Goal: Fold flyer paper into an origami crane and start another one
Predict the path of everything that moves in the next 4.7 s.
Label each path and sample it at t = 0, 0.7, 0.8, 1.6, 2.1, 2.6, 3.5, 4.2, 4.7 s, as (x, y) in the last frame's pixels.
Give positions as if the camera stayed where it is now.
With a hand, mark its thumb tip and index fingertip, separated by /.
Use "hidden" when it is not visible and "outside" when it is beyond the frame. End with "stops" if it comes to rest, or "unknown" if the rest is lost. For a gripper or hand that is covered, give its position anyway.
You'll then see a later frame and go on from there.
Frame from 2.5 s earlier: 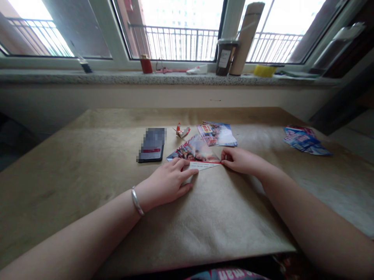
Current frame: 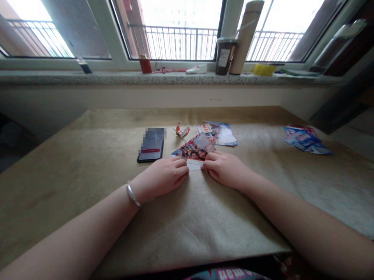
left hand: (187, 175)/(188, 175) (183, 173)/(183, 175) (184, 174)/(188, 173) (187, 175)/(190, 176) (186, 175)/(189, 175) (186, 174)/(188, 174) (187, 176)/(192, 172) stops
right hand: (208, 167)/(202, 169) (209, 169)/(204, 170) (209, 169)/(204, 170) (215, 169)/(214, 172) (223, 167)/(223, 172) (229, 165)/(229, 170) (205, 172)/(200, 171) (215, 161)/(219, 164) (211, 161)/(209, 154)

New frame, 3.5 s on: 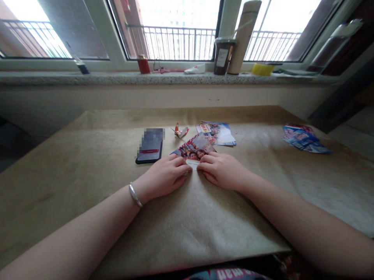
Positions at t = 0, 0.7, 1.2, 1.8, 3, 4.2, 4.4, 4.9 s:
partly folded colorful flyer: (196, 152) (196, 153) (196, 153) (200, 154) (196, 161) (203, 167) stops
left hand: (186, 176)/(191, 172) (185, 176)/(193, 172) (185, 176)/(194, 173) (186, 176)/(190, 170) (187, 174)/(188, 166) (189, 185)/(199, 173) (189, 184)/(199, 172) (190, 180)/(201, 175)
right hand: (204, 172)/(199, 171) (214, 161)/(218, 164) (210, 161)/(208, 154) (213, 155)/(211, 154) (215, 161)/(212, 162) (209, 168)/(210, 171) (208, 167)/(208, 168) (206, 165)/(210, 166)

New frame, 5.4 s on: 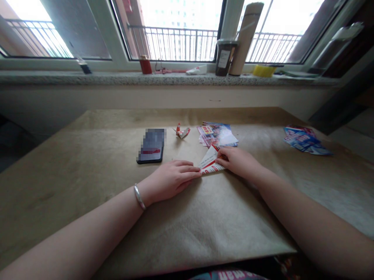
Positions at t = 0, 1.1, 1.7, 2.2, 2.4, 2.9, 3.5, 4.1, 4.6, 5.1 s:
left hand: (192, 180)/(204, 174) (193, 180)/(204, 174) (193, 180)/(203, 175) (194, 179)/(203, 176) (193, 179)/(203, 176) (190, 179)/(199, 179) (188, 179)/(194, 182) (191, 183)/(203, 174) (190, 179)/(194, 178) (190, 181)/(200, 174)
right hand: (217, 160)/(221, 162) (207, 165)/(211, 167) (206, 165)/(211, 165) (205, 165)/(211, 165) (205, 165)/(211, 165) (205, 166)/(211, 165) (206, 165)/(211, 164) (205, 165)/(209, 165) (205, 174)/(203, 172) (204, 173)/(205, 171)

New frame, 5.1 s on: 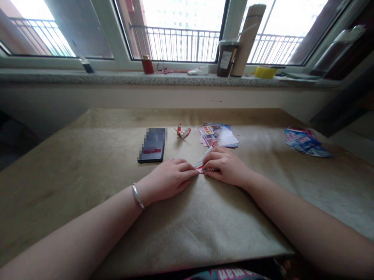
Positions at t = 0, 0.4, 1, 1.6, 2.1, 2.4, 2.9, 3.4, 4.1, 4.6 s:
left hand: (190, 181)/(201, 174) (190, 178)/(194, 177) (191, 179)/(196, 178) (191, 180)/(199, 176) (194, 182)/(200, 178) (195, 181)/(201, 176) (194, 181)/(201, 177) (194, 181)/(203, 175) (196, 189)/(203, 176) (196, 189)/(203, 178)
right hand: (205, 173)/(205, 171) (205, 174)/(202, 171) (205, 175)/(203, 173) (205, 174)/(205, 172) (205, 173)/(206, 174) (204, 172)/(202, 174) (207, 171)/(204, 173) (206, 171)/(203, 174) (205, 173)/(206, 175) (213, 170)/(214, 174)

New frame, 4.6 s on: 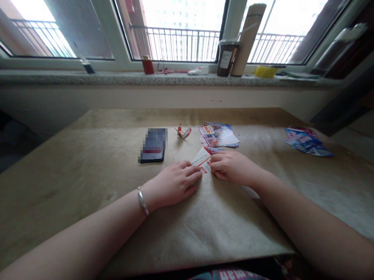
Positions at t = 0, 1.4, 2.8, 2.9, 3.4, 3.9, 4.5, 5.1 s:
left hand: (198, 188)/(204, 177) (197, 189)/(204, 177) (189, 177)/(197, 166) (190, 177)/(198, 169) (195, 187)/(202, 169) (195, 186)/(200, 163) (198, 185)/(203, 170) (199, 179)/(202, 180)
right hand: (214, 170)/(215, 174) (229, 169)/(228, 173) (219, 166)/(221, 167) (220, 171)/(223, 172) (216, 165)/(221, 167) (213, 159)/(215, 161) (214, 157)/(215, 156) (209, 165)/(206, 165)

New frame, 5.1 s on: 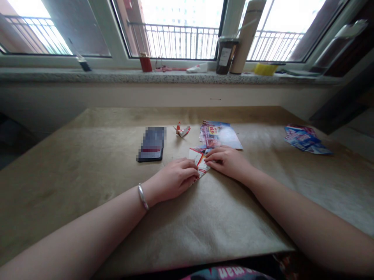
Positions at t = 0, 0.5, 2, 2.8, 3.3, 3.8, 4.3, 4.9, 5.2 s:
left hand: (197, 178)/(200, 179) (196, 179)/(203, 168) (199, 182)/(202, 164) (201, 181)/(204, 164) (204, 179)/(205, 166) (203, 182)/(204, 164) stops
right hand: (207, 163)/(204, 164) (204, 165)/(199, 162) (205, 175)/(201, 177) (206, 175)/(203, 179) (209, 176)/(205, 179) (212, 177)/(205, 179) (213, 178)/(206, 181) (211, 174)/(208, 176) (211, 171)/(210, 173)

